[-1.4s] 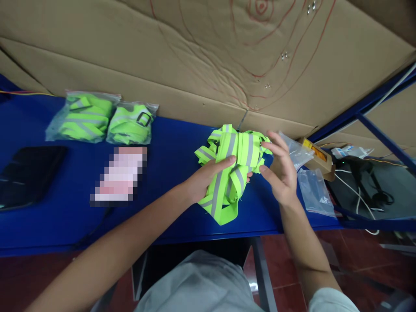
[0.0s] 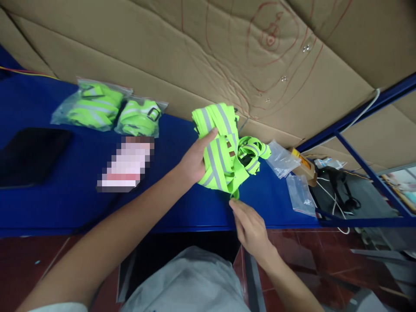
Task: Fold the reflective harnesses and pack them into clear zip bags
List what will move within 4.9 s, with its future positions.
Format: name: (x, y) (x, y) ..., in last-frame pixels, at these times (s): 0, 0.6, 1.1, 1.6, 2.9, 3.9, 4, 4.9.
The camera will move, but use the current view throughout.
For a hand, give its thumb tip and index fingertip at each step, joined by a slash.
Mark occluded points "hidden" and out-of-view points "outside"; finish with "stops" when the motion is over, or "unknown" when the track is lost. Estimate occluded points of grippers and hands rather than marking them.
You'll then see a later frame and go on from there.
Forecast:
neon green reflective harness: (221, 152) (224, 145) (236, 166) (235, 170) (233, 177) (247, 158) (247, 158) (273, 158)
left hand: (220, 128)/(231, 132) (221, 127)/(230, 124) (245, 163)/(244, 154) (247, 170)/(245, 168) (248, 170)/(246, 164) (244, 166)/(240, 159) (243, 164)/(238, 160) (236, 177)/(248, 151)
right hand: (240, 218)/(232, 205) (246, 181)/(247, 162) (249, 145)/(251, 127) (240, 160)/(239, 148) (247, 165)/(240, 156) (264, 146)/(257, 143) (265, 146)/(258, 144) (297, 145)/(291, 140)

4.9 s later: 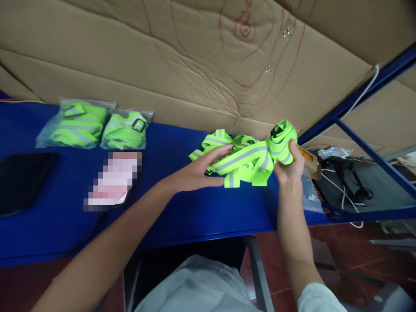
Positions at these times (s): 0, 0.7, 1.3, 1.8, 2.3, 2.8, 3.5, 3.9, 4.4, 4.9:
neon green reflective harness: (263, 156) (260, 154) (256, 150) (261, 152) (248, 149) (243, 160) (234, 180) (218, 175) (219, 178) (221, 170)
left hand: (225, 180)/(235, 152) (233, 179)/(234, 177) (226, 180)/(219, 172) (222, 172)/(220, 168) (210, 178)/(214, 177) (214, 189)/(212, 185) (247, 180)/(244, 176) (223, 163)/(227, 162) (223, 192)/(224, 151) (216, 168)/(223, 156)
right hand: (289, 139)/(283, 133) (283, 137)/(269, 136) (282, 137)/(274, 134) (289, 140)/(273, 138) (275, 138)/(268, 135) (265, 143)/(256, 140) (238, 163)/(238, 149) (233, 168)/(221, 156) (222, 179)/(220, 158) (224, 178)/(216, 167)

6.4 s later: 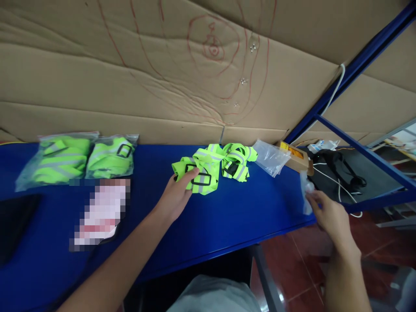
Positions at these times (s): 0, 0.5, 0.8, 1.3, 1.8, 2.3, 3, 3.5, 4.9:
neon green reflective harness: (197, 176) (206, 179) (210, 183) (203, 176) (198, 174) (193, 173) (194, 171) (192, 170) (199, 171)
clear zip bag: (307, 192) (209, 152) (227, 158) (222, 155) (219, 153) (212, 154) (229, 161) (221, 165) (221, 161)
left hand: (201, 168)/(197, 164) (207, 179)/(203, 174) (211, 183)/(210, 174) (208, 175)/(206, 166) (206, 173)/(201, 166) (198, 170)/(190, 162) (198, 170)/(184, 156) (200, 168)/(183, 155) (199, 174)/(187, 160)
right hand: (306, 197)/(307, 194) (219, 169)/(213, 165) (216, 179)/(210, 175) (223, 166)/(221, 166) (218, 178)/(213, 175) (214, 178)/(214, 178) (214, 182)/(215, 184) (204, 189)/(205, 192) (217, 183)/(207, 177)

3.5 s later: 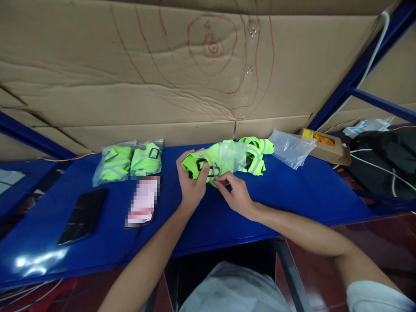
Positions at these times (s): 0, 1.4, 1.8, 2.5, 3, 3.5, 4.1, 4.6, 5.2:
neon green reflective harness: (203, 165) (209, 165) (209, 166) (216, 166) (220, 162) (220, 162) (220, 159) (213, 157) (215, 159)
clear zip bag: (229, 158) (224, 154) (221, 163) (229, 162) (238, 150) (233, 144) (229, 141) (212, 146) (215, 152)
left hand: (209, 162)/(194, 152) (208, 168)/(198, 156) (205, 165)/(201, 157) (212, 163)/(209, 161) (218, 168)/(212, 160) (223, 175)/(218, 164) (221, 170)/(215, 159) (203, 156)/(210, 157) (213, 166)/(212, 159)
right hand: (216, 182)/(218, 185) (225, 176)/(219, 171) (217, 183)/(214, 185) (219, 178)/(212, 173) (221, 176)/(221, 170) unknown

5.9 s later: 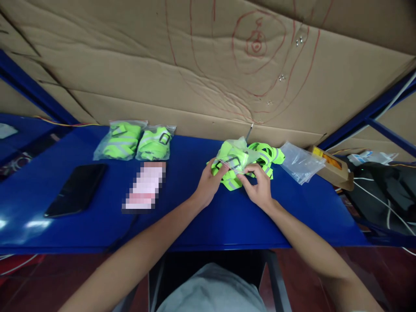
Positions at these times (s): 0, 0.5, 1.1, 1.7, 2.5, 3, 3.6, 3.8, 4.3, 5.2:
neon green reflective harness: (230, 160) (228, 162) (226, 160) (224, 162) (224, 147) (221, 151) (254, 139) (244, 158) (226, 199) (220, 211)
clear zip bag: (233, 155) (228, 153) (228, 150) (224, 146) (220, 137) (215, 144) (254, 139) (244, 157) (226, 196) (222, 207)
left hand: (228, 162)/(225, 159) (234, 171)/(224, 161) (229, 167)/(221, 156) (230, 165)/(221, 157) (233, 166)/(232, 160) (232, 165)/(230, 156) (232, 168)/(238, 157) (220, 140)/(233, 144) (238, 187)/(241, 166) (237, 181)/(242, 185)
right hand: (238, 175)/(243, 174) (246, 168)/(244, 167) (235, 177)/(234, 172) (228, 179)/(235, 171) (227, 164)/(230, 164) (229, 169)/(231, 164) (272, 144)/(266, 140) (264, 150)/(255, 150) (237, 181)/(234, 171) (239, 176)/(237, 176)

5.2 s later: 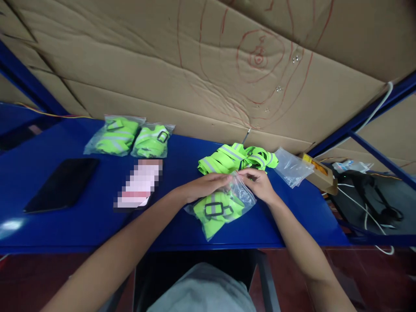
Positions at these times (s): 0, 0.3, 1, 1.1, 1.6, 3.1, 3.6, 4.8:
neon green reflective harness: (218, 211) (214, 211) (217, 202) (217, 202) (219, 198) (219, 195) (221, 200) (220, 204)
clear zip bag: (220, 206) (217, 205) (218, 198) (218, 198) (219, 194) (219, 191) (221, 196) (220, 200)
left hand: (236, 181)/(240, 185) (231, 177)/(235, 184) (230, 168)/(232, 173) (229, 167)/(231, 173) (226, 163)/(228, 170) (227, 166)/(223, 170) (232, 171)/(230, 171) (232, 176)/(228, 176)

